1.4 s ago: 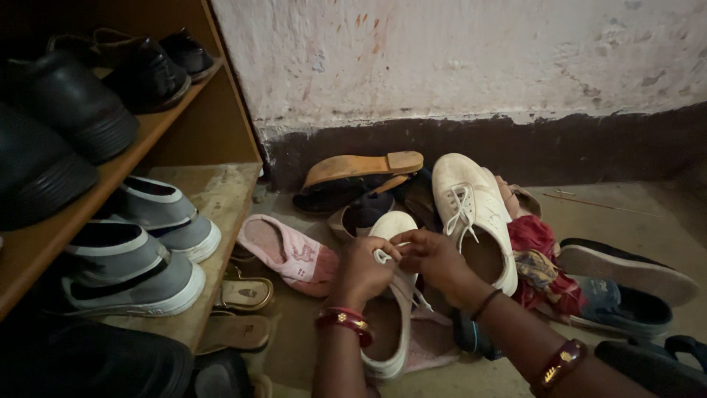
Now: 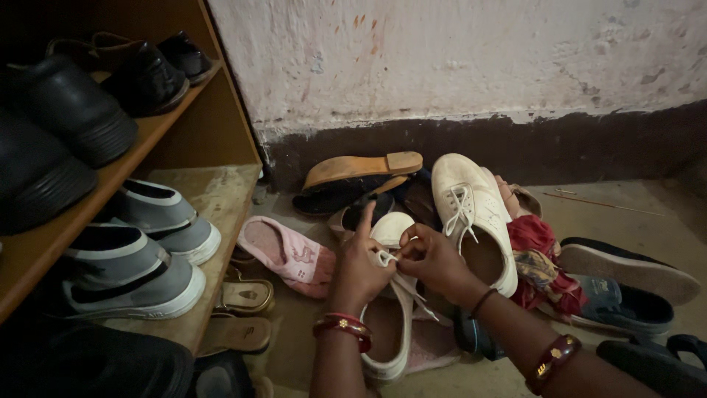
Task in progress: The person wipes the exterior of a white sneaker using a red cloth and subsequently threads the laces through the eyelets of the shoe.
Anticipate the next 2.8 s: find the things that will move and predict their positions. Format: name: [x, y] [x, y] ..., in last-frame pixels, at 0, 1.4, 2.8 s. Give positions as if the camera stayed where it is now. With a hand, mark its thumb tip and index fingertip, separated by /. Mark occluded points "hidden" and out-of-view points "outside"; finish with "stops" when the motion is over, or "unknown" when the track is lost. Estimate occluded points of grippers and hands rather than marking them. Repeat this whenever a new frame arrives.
left hand: [395, 260]/[373, 199] [390, 255]/[394, 252] [390, 256]/[393, 250]

